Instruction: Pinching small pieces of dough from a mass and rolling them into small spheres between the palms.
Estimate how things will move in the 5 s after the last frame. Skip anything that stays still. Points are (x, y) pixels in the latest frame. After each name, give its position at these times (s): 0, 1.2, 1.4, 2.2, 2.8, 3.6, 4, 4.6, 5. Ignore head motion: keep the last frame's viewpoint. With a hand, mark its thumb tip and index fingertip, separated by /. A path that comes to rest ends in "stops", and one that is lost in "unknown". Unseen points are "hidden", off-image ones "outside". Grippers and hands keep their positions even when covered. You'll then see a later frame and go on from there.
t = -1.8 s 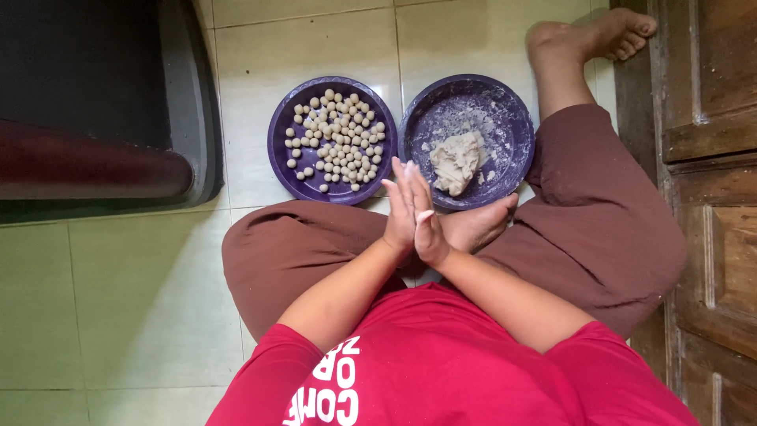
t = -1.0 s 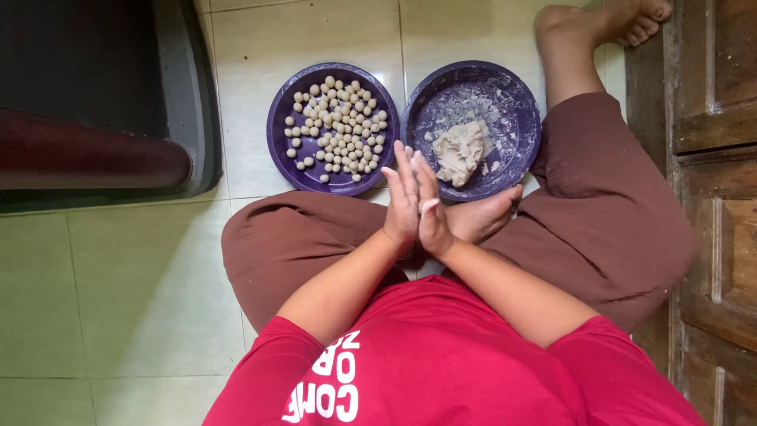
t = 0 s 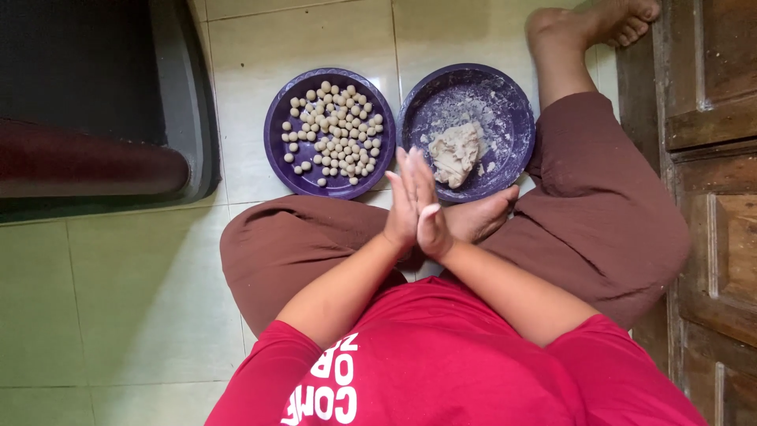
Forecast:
left hand: (391, 172)/(401, 146) (381, 172)/(395, 145) (395, 175)/(407, 150) (378, 163)/(411, 163) (330, 130)/(349, 120) (403, 167)/(411, 168) (403, 167)/(410, 167) (397, 147)/(425, 151) (398, 157)/(420, 158)
right hand: (402, 221)/(390, 174) (394, 214)/(385, 170) (398, 206)/(389, 163) (418, 172)/(411, 137) (432, 149)/(430, 129) (441, 150)/(446, 133) (452, 147)/(459, 138) (413, 205)/(405, 188) (406, 196)/(409, 189)

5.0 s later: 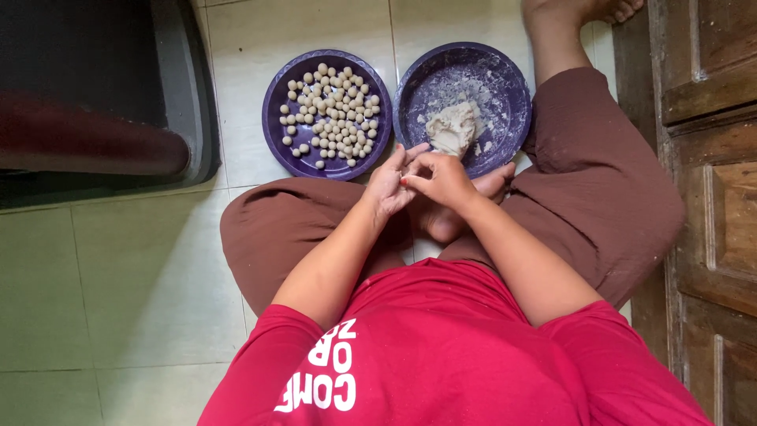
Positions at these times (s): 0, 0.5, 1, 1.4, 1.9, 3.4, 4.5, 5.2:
left hand: (399, 144)/(421, 145) (392, 144)/(417, 149) (393, 144)/(415, 141) (398, 158)/(415, 150) (401, 161)/(413, 148) (405, 166)/(410, 136) (401, 166)/(407, 139) (398, 164)/(408, 136)
right hand: (407, 182)/(410, 175) (404, 187)/(399, 180) (412, 172)/(403, 171) (420, 193)/(404, 143) (444, 156)/(422, 120) (440, 170)/(423, 130) (430, 171)/(416, 133) (416, 185)/(404, 148)

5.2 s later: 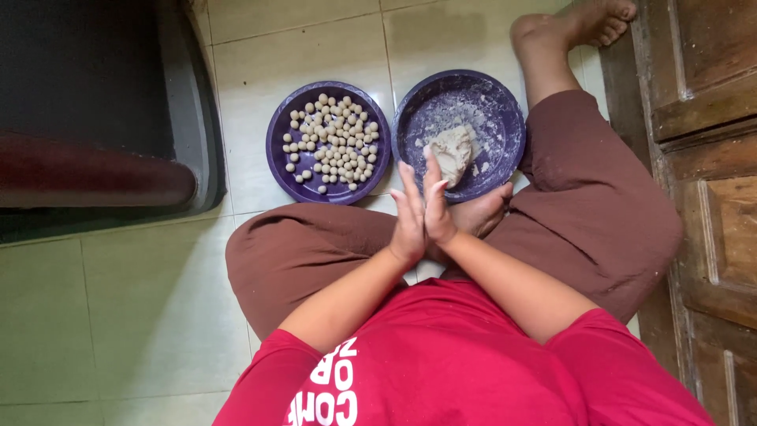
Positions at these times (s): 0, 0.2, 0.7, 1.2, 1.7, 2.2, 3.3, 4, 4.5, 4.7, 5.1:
large lump of pale dough: (452, 153) (452, 153) (452, 153) (452, 153) (452, 153) (452, 153) (445, 150) (441, 154) (439, 137) stops
left hand: (394, 189)/(404, 161) (385, 183)/(391, 155) (422, 191)/(410, 165) (389, 189)/(397, 164) (372, 169)/(394, 160) (331, 136)/(357, 129) (383, 155)/(389, 154) (395, 162)/(400, 161) (421, 173)/(418, 161) (422, 172)/(421, 166) (420, 178)/(411, 156)
right hand: (412, 209)/(400, 173) (408, 212)/(396, 176) (408, 207)/(397, 173) (409, 206)/(397, 176) (393, 205)/(381, 177) (427, 176)/(404, 160) (445, 169)/(456, 148) (454, 181)/(458, 171) (425, 181)/(422, 164) (426, 177)/(429, 169) (427, 185)/(419, 170)

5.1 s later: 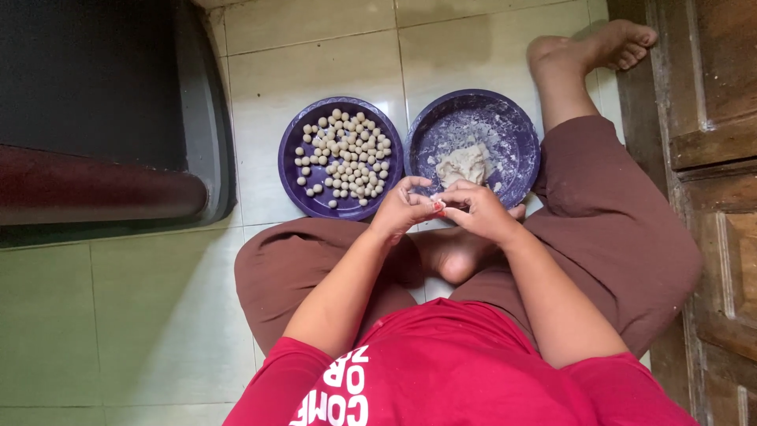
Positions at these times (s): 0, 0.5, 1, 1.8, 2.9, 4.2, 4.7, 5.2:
left hand: (436, 206)/(427, 183) (436, 202)/(431, 180) (443, 209)/(436, 189) (453, 214)/(454, 214) (389, 198)/(417, 184) (429, 205)/(432, 183) (395, 196)/(408, 175) (407, 204)/(416, 183)
right hand: (444, 214)/(436, 199) (446, 210)/(442, 197) (449, 214)/(443, 205) (476, 195)/(477, 187) (430, 264)/(405, 208) (462, 216)/(436, 173) (446, 218)/(423, 176) (460, 216)/(435, 177)

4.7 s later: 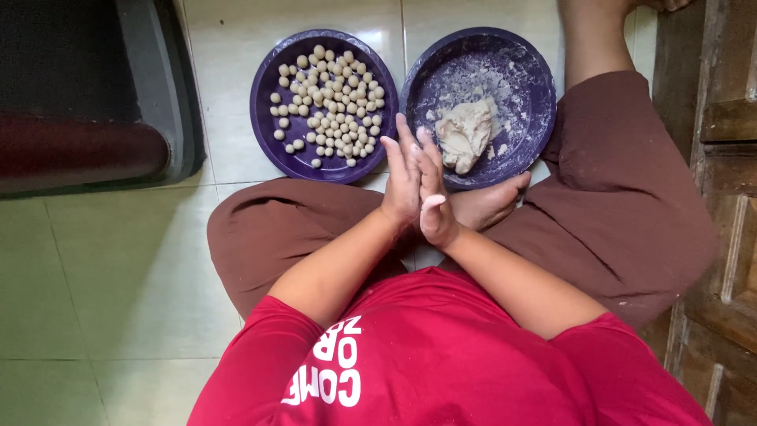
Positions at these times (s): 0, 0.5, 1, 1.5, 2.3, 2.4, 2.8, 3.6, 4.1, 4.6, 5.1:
left hand: (386, 139)/(402, 113) (400, 149)/(411, 123) (399, 141)/(409, 111) (399, 154)/(410, 128) (384, 139)/(400, 114) (384, 138)/(402, 117) (376, 121)/(406, 123) (371, 110)/(369, 99) (396, 117)/(402, 109) (407, 120)/(415, 112) (388, 117)/(424, 116)
right hand: (443, 173)/(420, 118) (459, 167)/(434, 117) (457, 181)/(428, 119) (461, 182)/(431, 124) (463, 157)/(438, 110) (455, 177)/(427, 117) (441, 129)/(444, 102) (433, 134)/(440, 117) (445, 134)/(453, 125) (455, 126)/(466, 109) (413, 152)/(415, 143)

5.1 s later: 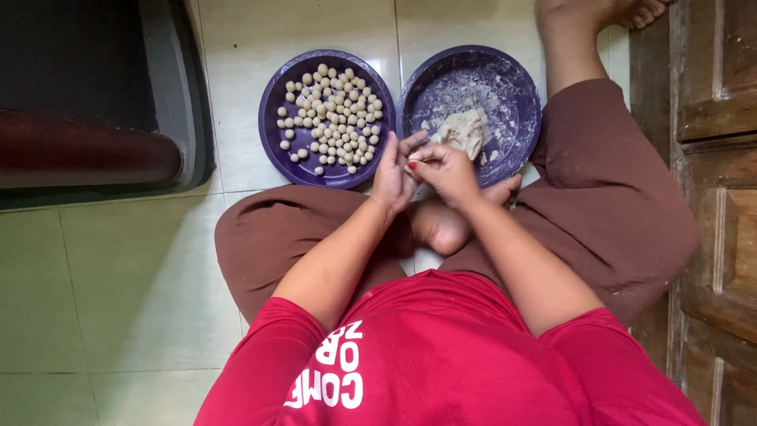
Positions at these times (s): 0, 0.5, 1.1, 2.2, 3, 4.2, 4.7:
small dough ball: (413, 164) (412, 169) hidden hidden hidden hidden (415, 184)
left hand: (388, 134)/(421, 133) (385, 131)/(412, 122) (383, 142)/(404, 126) (379, 153)/(395, 129) (399, 154)/(411, 131) (384, 148)/(395, 123) (379, 142)/(395, 117)
right hand: (411, 165)/(413, 157) (421, 172)/(412, 133) (428, 207)/(402, 147) (436, 188)/(420, 139) (444, 169)/(426, 130) (451, 163)/(428, 122) (437, 175)/(416, 131)

